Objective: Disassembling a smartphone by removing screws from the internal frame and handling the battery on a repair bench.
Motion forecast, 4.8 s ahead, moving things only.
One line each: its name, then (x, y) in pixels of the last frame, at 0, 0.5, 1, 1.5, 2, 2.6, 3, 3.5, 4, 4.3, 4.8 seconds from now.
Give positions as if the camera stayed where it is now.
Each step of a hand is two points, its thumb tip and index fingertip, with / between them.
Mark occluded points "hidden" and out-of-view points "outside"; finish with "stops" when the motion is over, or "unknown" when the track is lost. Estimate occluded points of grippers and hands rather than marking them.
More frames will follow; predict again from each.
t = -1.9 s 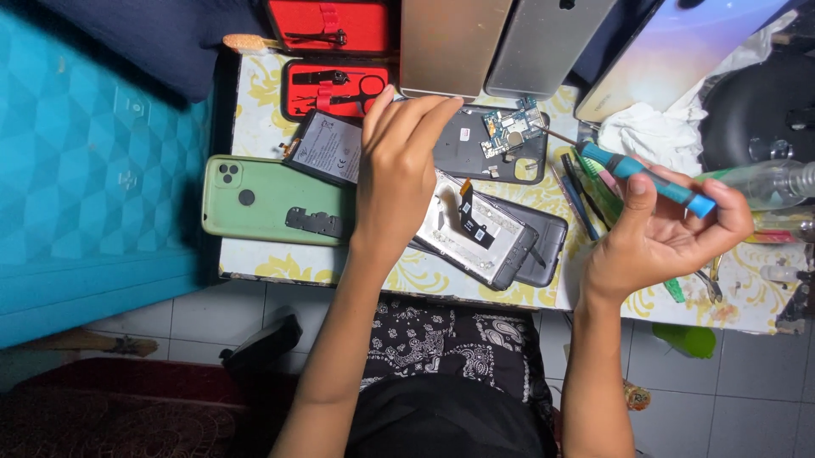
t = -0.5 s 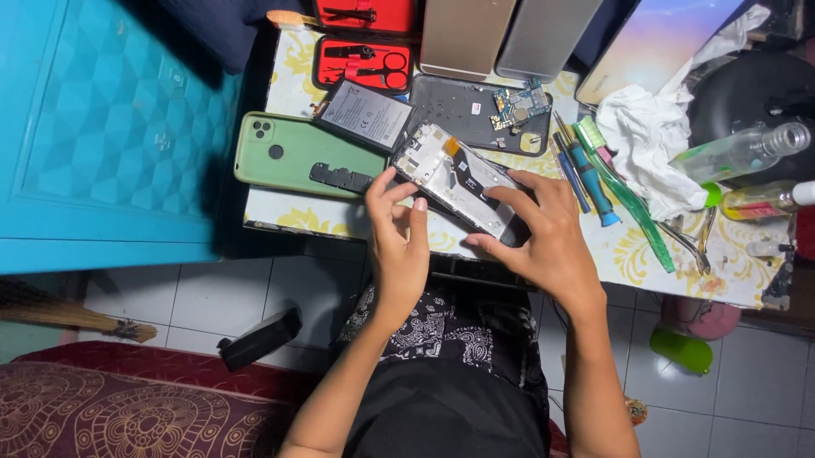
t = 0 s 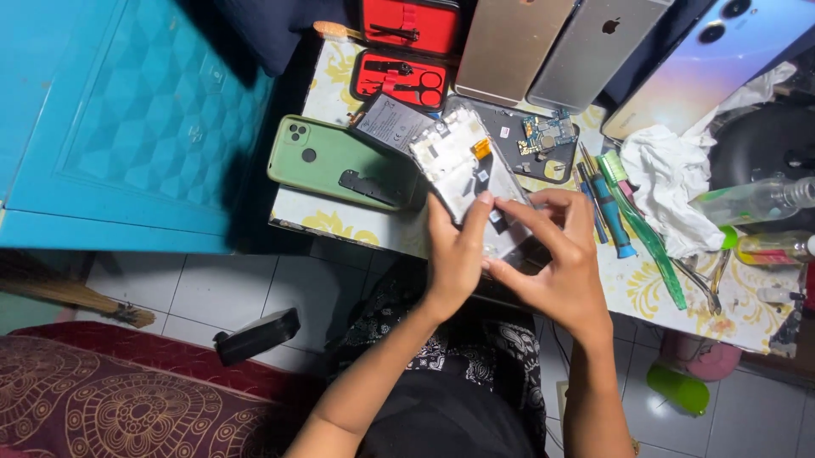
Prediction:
opened phone frame with flex cable: (471, 182) (320, 221) (322, 210) (419, 193) (478, 171) (492, 173) (502, 180) (506, 183) (502, 191) stops
phone battery: (393, 125) (401, 125) (415, 118) (551, 182) (575, 174) (581, 184) (548, 207) (519, 223) (504, 222) stops
left hand: (487, 197)/(462, 173) (339, 218)/(316, 193) (341, 200)/(321, 181) (434, 198)/(410, 166) (489, 175)/(459, 136) (495, 182)/(474, 140) (502, 192)/(485, 145) (498, 198)/(475, 145) (472, 184)/(470, 147) (464, 181)/(488, 148) (463, 182)/(491, 150)
right hand: (485, 255)/(502, 203) (407, 146)/(432, 106) (429, 125)/(439, 112) (575, 196)/(567, 211) (599, 188)/(617, 199) (570, 213)/(657, 144) (548, 222)/(607, 192) (524, 237)/(572, 196) (517, 231)/(549, 182) stops

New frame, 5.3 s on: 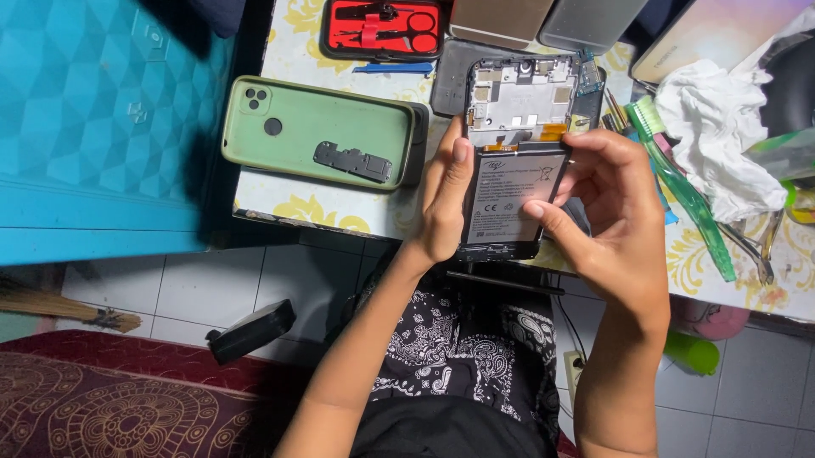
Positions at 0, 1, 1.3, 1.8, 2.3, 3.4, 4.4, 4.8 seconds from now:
opened phone frame with flex cable: (512, 156) (509, 160) (506, 160) (507, 159) (523, 167) (504, 155) (380, 143) (261, 153)
phone battery: (513, 196) (506, 194) (505, 194) (505, 194) (513, 205) (536, 186) (608, 108) (466, 101)
left hand: (465, 140)/(501, 102) (497, 160)/(498, 107) (495, 156)/(497, 104) (496, 154)/(495, 106) (442, 146)/(503, 108) (488, 137)/(506, 127) (373, 156)/(362, 102) (257, 167)/(234, 100)
right hand: (530, 205)/(572, 144) (521, 198)/(557, 134) (521, 197)/(554, 131) (518, 199)/(550, 135) (508, 211)/(574, 160) (549, 185)/(618, 151) (631, 111)/(682, 82) (481, 118)/(497, 62)

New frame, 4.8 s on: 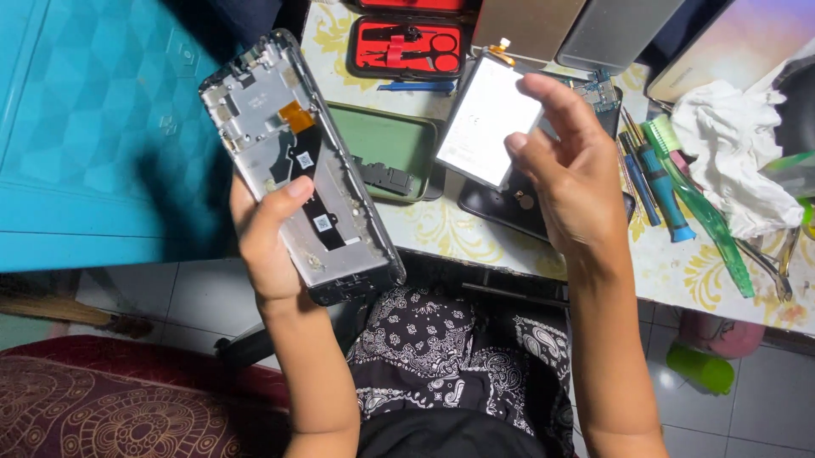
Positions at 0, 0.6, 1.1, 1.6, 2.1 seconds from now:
opened phone frame with flex cable: (301, 168) (282, 171) (328, 171) (483, 186) (499, 168)
phone battery: (492, 120) (390, 137) stops
left hand: (299, 182)/(276, 118) (282, 178)/(247, 119) (335, 181)/(291, 114) (487, 187)/(474, 139) (499, 175)/(484, 127)
right hand: (509, 137)/(524, 84) (412, 126)/(414, 84) (411, 142)/(413, 100) (626, 97)/(615, 87) (627, 115)/(621, 110)

